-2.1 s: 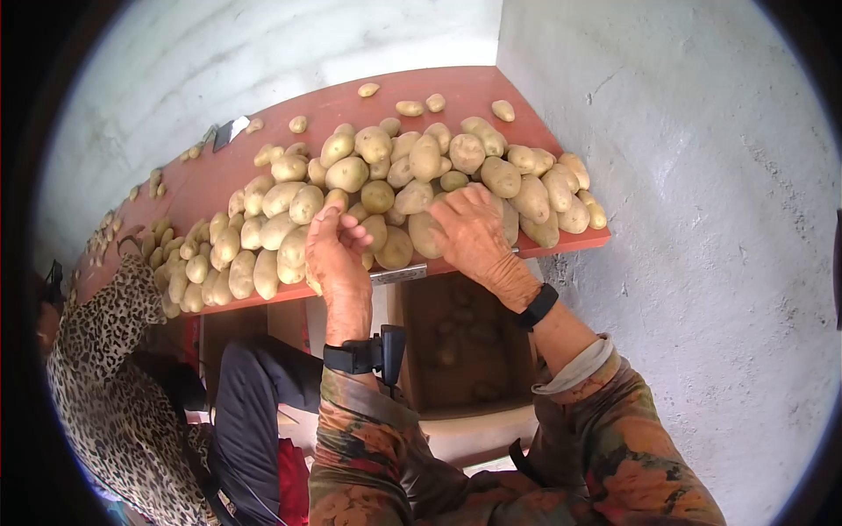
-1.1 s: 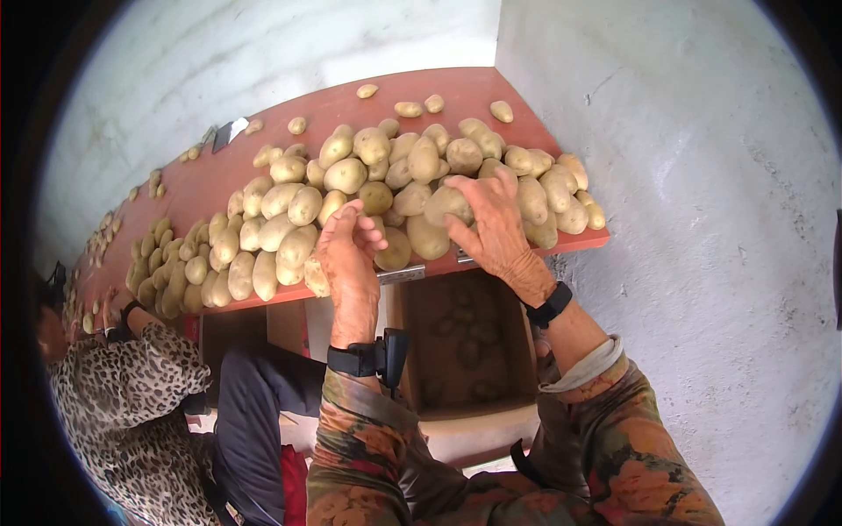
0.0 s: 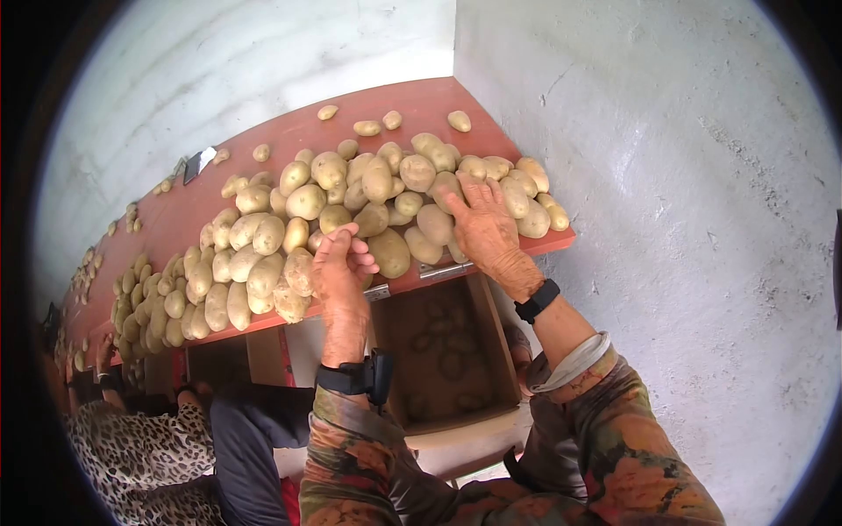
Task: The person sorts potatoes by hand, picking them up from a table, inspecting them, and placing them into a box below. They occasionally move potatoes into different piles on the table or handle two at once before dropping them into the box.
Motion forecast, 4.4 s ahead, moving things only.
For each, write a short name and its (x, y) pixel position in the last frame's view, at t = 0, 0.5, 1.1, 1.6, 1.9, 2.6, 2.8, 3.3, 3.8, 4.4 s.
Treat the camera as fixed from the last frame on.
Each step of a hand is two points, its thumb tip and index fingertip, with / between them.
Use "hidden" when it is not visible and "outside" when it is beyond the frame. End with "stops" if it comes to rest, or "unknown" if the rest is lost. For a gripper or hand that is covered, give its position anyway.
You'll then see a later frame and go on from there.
large oval potato: (446, 189) (448, 189) (481, 183) (458, 291) (451, 330) hidden hidden hidden hidden hidden
large oval potato: (486, 210) (486, 210) (486, 210) (486, 210) (486, 210) (479, 204) (481, 204) (488, 227) (494, 269) hidden
left hand: (343, 231)/(353, 227) (352, 231)/(364, 229) (401, 239)/(411, 238) (404, 241)/(414, 239) (404, 242)/(414, 240) (414, 245)/(424, 244) (414, 246)/(424, 245) (447, 256)/(453, 255) (441, 253)/(449, 252) (441, 249)/(450, 249)
right hand: (464, 216)/(447, 188) (460, 209)/(448, 182) (501, 174)/(496, 156) (444, 258)/(451, 250) (434, 278)/(448, 265) (481, 224)/(490, 176) (481, 218)/(495, 173) (492, 227)/(511, 191) (505, 266)/(491, 242) (503, 239)/(503, 232)

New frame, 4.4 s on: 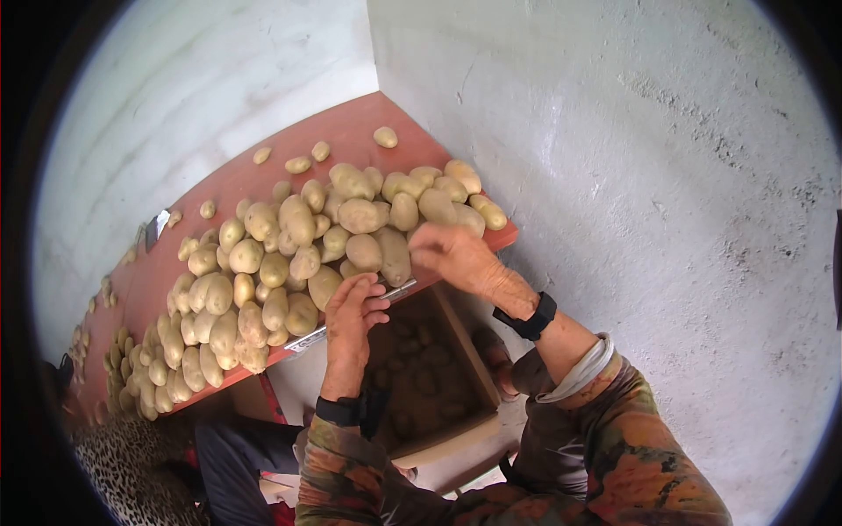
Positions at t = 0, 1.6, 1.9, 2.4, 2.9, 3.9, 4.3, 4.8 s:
potato: (438, 206) (433, 312) hidden hidden hidden hidden hidden hidden
potato: (404, 210) (404, 210) (404, 210) (401, 210) (401, 214) (423, 368) hidden hidden
left hand: (363, 279)/(375, 276) (376, 280)/(387, 277) (374, 280)/(385, 279) (373, 282)/(384, 280) (367, 283)/(377, 281) (364, 282)/(373, 277) (361, 284)/(370, 280) (334, 293)/(341, 286)
right hand: (421, 256)/(420, 248) (417, 309)/(424, 302) (418, 273)/(424, 268) (406, 227)/(405, 197) (401, 221)/(403, 203) (401, 266)/(404, 260) (372, 231)/(375, 202) (358, 224)/(363, 198)

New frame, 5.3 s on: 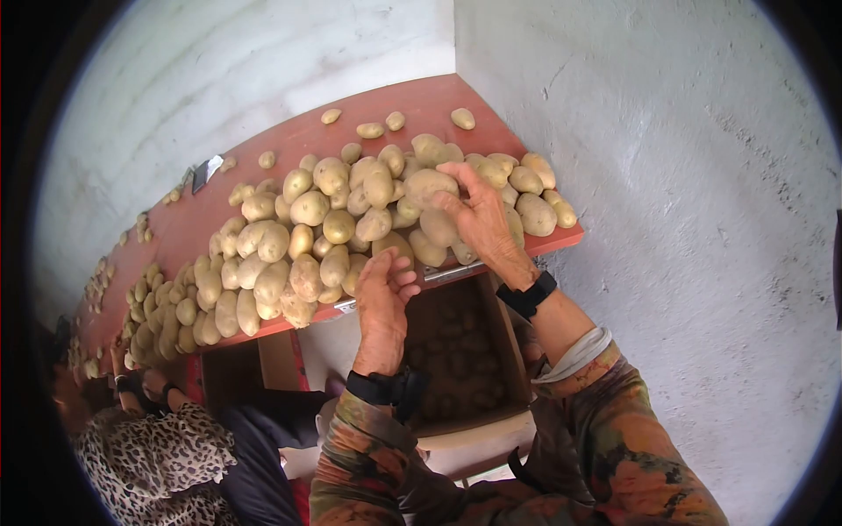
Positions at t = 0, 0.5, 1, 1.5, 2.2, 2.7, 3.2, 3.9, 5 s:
oval potato: (432, 188) (426, 310) (425, 311) (416, 311) hidden hidden hidden hidden hidden
pinkish potato: (439, 226) (439, 226) (434, 221) (441, 205) (403, 250) (409, 282) (414, 284) (411, 289) (427, 359)
long yellowish potato: (430, 150) (430, 150) (430, 150) (430, 150) (430, 150) (430, 150) (430, 150) (440, 162) (432, 172)
left hand: (384, 255)/(392, 250) (428, 268)/(437, 277) (434, 271)/(440, 284) (418, 264)/(427, 277) (377, 245)/(410, 242) (384, 249)/(407, 256) (386, 249)/(408, 257) (384, 254)/(407, 261) (408, 267)/(418, 277)
right hand: (441, 196)/(444, 171) (466, 186)/(460, 189) (436, 239)/(438, 214) (439, 216)/(436, 186) (397, 241)/(404, 234) (422, 218)/(427, 207) (442, 188)/(447, 163) (434, 189)/(437, 161) (428, 205)/(448, 174)

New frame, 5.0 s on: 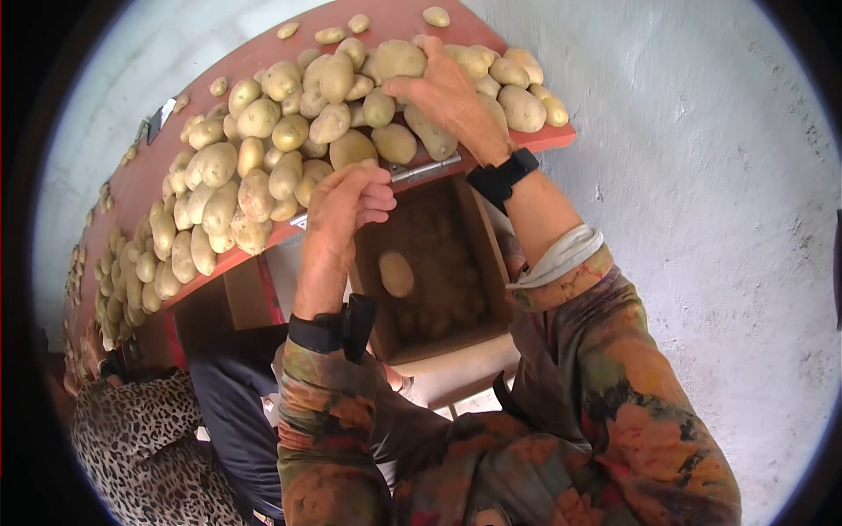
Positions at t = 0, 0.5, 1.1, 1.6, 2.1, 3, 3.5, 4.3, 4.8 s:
long yellowish potato: (399, 60) (330, 194) (382, 237) hidden hidden hidden hidden hidden hidden
potato: (418, 55) (418, 55) (418, 55) (424, 56) (408, 42) (357, 211) (367, 218) (388, 256) hidden
large yellowish potato: (467, 62) (467, 62) (467, 62) (467, 62) (467, 62) (458, 54) (450, 65) (414, 71) (341, 178)
left hand: (366, 160)/(381, 175) (279, 151)/(307, 137) (385, 175)/(392, 185) (368, 159)/(378, 167) (338, 148)/(364, 152) (353, 167)/(368, 173) (362, 169)/(378, 172) (354, 164)/(370, 168) (312, 159)/(335, 161)
right hand: (391, 89)/(416, 57) (313, 154)/(318, 138) (415, 79)/(413, 55) (429, 86)/(424, 71) (410, 66)/(415, 50) (465, 58)/(474, 37) (453, 78)/(465, 48) (433, 42)/(420, 51) (338, 137)/(353, 146)

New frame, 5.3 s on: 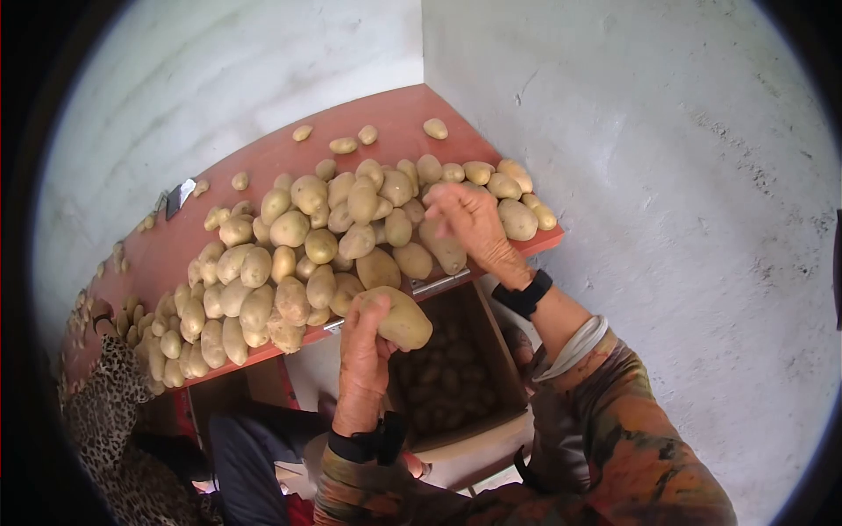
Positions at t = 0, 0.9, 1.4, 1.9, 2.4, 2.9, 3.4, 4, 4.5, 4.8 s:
large yellowish potato: (399, 318) (409, 349) (437, 359) hidden hidden hidden hidden hidden hidden hidden
small greenish potato: (397, 226) (397, 226) (397, 226) (394, 220) (379, 246) (378, 318) (384, 325) hidden hidden hidden
oval potato: (362, 199) (362, 199) (362, 199) (362, 199) (362, 199) (362, 199) (362, 199) (362, 198) (365, 222) (360, 317)
left hand: (374, 294)/(384, 293) (394, 321)/(406, 314) (432, 324)/(423, 322) (411, 311)/(411, 310) (364, 281)/(393, 280) (354, 287)/(374, 290) (366, 288)/(384, 297) (377, 295)/(384, 294) (347, 286)/(366, 281) (329, 289)/(347, 284)
right hand: (438, 192)/(429, 204) (426, 195)/(432, 203) (391, 240)/(401, 210) (395, 229)/(402, 205) (383, 232)/(390, 232) (381, 247)/(388, 247) (368, 222)/(370, 192) (361, 232)/(355, 203) (366, 222)/(373, 214) (362, 240)/(360, 242)

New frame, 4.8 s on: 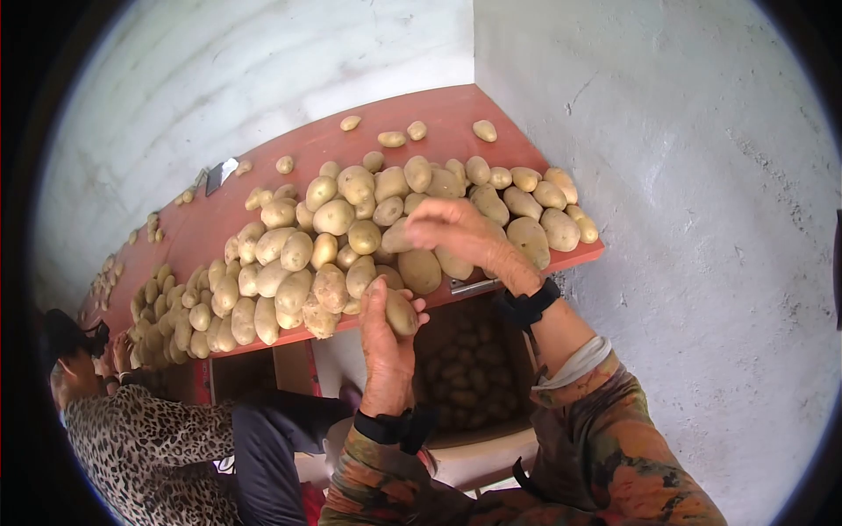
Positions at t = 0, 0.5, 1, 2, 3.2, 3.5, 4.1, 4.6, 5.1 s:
oval potato: (399, 312) (422, 327) (423, 328) hidden hidden hidden hidden hidden hidden
long potato: (416, 204) (416, 204) (417, 211) (426, 214) (422, 278) (409, 305) (443, 343) hidden hidden
oval potato: (399, 235) (399, 235) (399, 235) (399, 235) (399, 235) (399, 235) (400, 236) (406, 237) (408, 297)
left hand: (372, 282)/(390, 279) (411, 289)/(423, 297) (414, 289)/(426, 298) unknown
right hand: (410, 238)/(407, 239) (445, 204)/(447, 195) (422, 231)/(428, 202) (418, 232)/(416, 217) (422, 272)/(415, 270) (441, 227)/(435, 222) (409, 250)/(413, 217) (412, 242)/(419, 221) (407, 252)/(406, 249)

